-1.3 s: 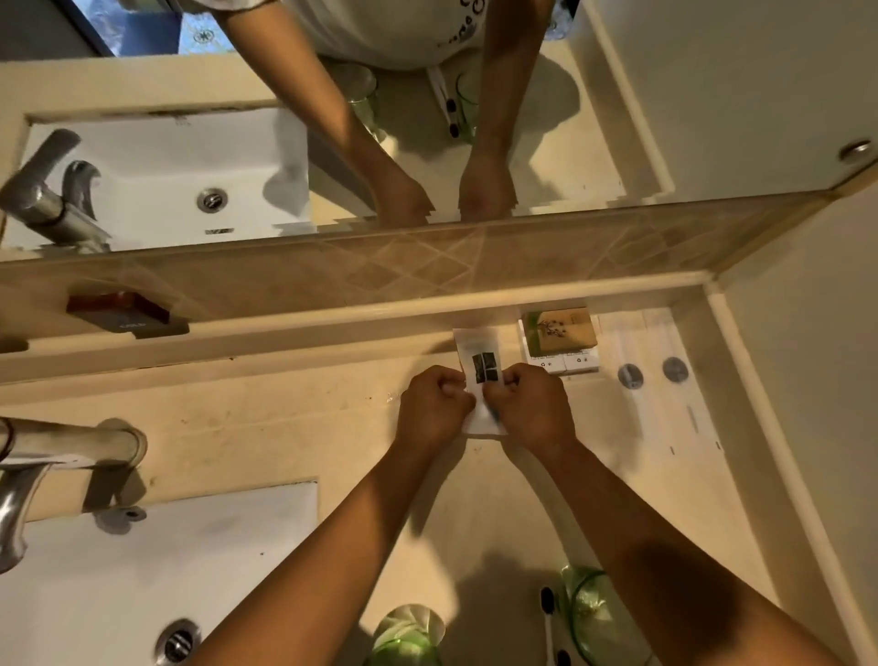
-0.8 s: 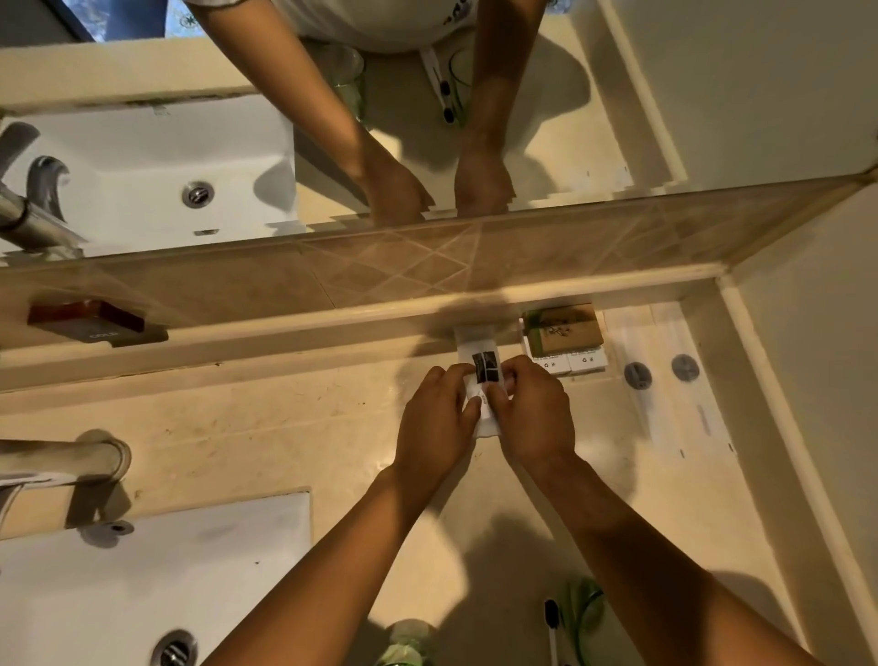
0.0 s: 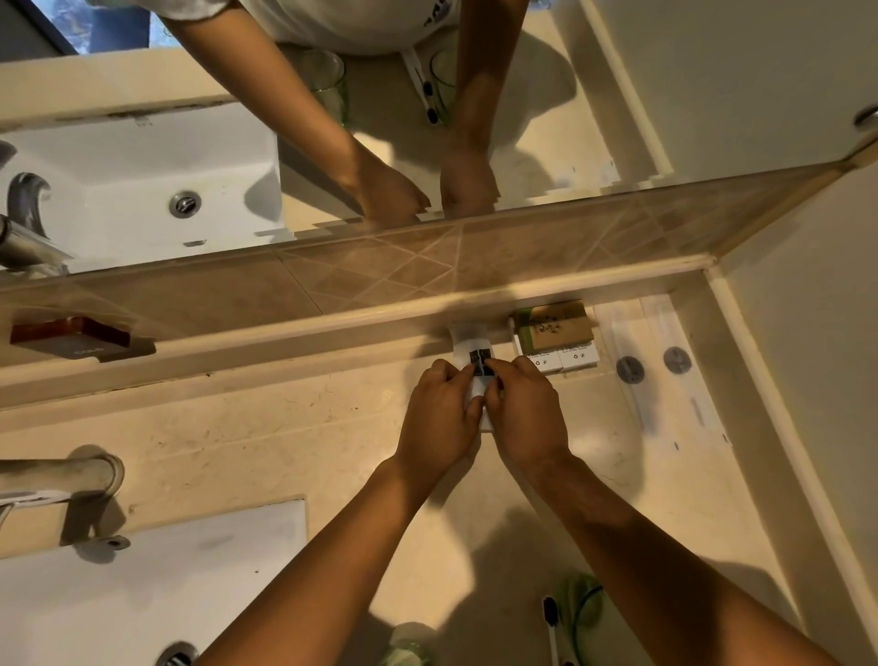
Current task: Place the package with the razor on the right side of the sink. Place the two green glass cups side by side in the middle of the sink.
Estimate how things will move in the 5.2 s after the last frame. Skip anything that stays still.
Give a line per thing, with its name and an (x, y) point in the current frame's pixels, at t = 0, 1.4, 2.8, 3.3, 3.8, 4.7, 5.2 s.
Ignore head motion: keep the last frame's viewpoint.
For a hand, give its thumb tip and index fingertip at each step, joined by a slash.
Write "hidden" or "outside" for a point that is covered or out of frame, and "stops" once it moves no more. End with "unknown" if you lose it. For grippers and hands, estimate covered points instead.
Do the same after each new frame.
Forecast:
green glass cup: (406, 654) (408, 665) (409, 396) (404, 357) stops
green glass cup: (593, 618) (593, 618) (593, 618) (593, 618) (593, 618) (616, 640) (581, 586)
left hand: (475, 395)/(476, 368) outside (365, 434)/(372, 405) (368, 394)/(377, 369) (373, 401)/(377, 382) outside/(591, 649) (552, 613)/(564, 597)
right hand: (490, 388)/(490, 361) outside (397, 434)/(428, 402) (400, 394)/(423, 363) (395, 397)/(422, 367) (661, 653)/(631, 649) (564, 659)/(586, 599)

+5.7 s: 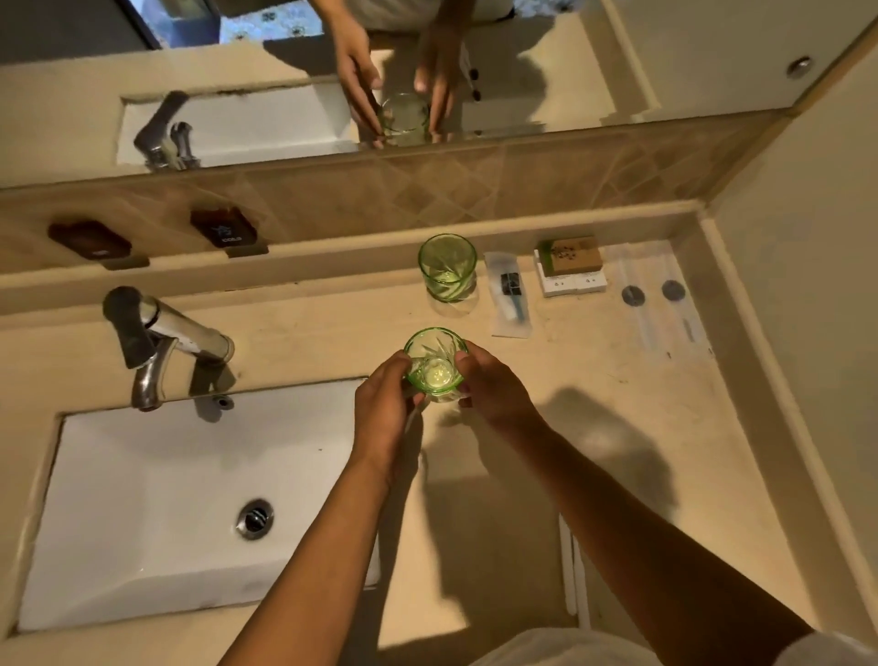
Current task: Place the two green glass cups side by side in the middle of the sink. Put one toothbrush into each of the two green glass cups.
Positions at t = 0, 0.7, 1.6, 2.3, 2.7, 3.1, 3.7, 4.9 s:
green glass cup: (436, 364) (390, 326) (382, 295) (384, 272) stops
white toothbrush with dark bristles: (580, 584) (580, 584) (580, 584) (580, 584) (580, 584) (580, 584) (578, 591) (527, 267)
left hand: (404, 359)/(423, 356) (353, 315)/(380, 320) (351, 316)/(367, 313) (349, 289)/(366, 286) (356, 307)/(373, 310) (439, 443)/(450, 435) (449, 499)/(456, 473) (428, 402)/(404, 374)
right hand: (452, 349)/(445, 363) (399, 310)/(397, 315) (387, 319)/(394, 311) (388, 299)/(398, 287) (400, 323)/(406, 304) (519, 428)/(507, 424) (574, 556)/(587, 567) (535, 259)/(530, 262)

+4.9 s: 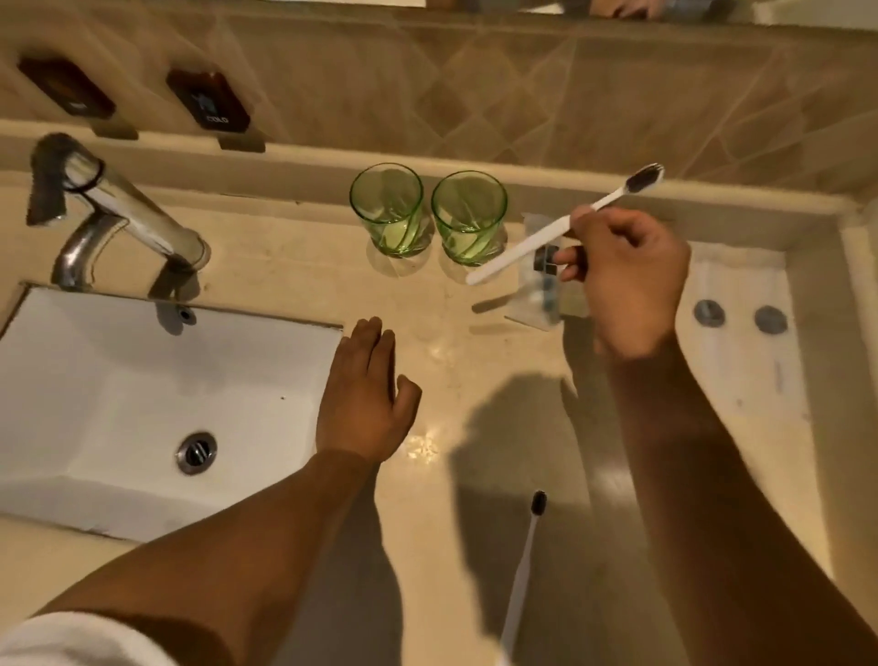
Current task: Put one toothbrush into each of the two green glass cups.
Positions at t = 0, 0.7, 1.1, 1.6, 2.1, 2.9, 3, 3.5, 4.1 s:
white toothbrush with dark bristles: (565, 225) (511, 176) (507, 178) stops
white toothbrush with dark bristles: (523, 577) (523, 577) (523, 577) (523, 577) (523, 577) (477, 258) (464, 195) (424, 149) (418, 167)
right hand: (580, 214)/(572, 220) (520, 155)/(513, 170) (513, 156)/(506, 174) (520, 302)/(514, 323) (518, 543)/(563, 591) (480, 233)/(478, 254) (468, 180)/(463, 202) (429, 132)/(425, 159) (417, 150)/(421, 188)

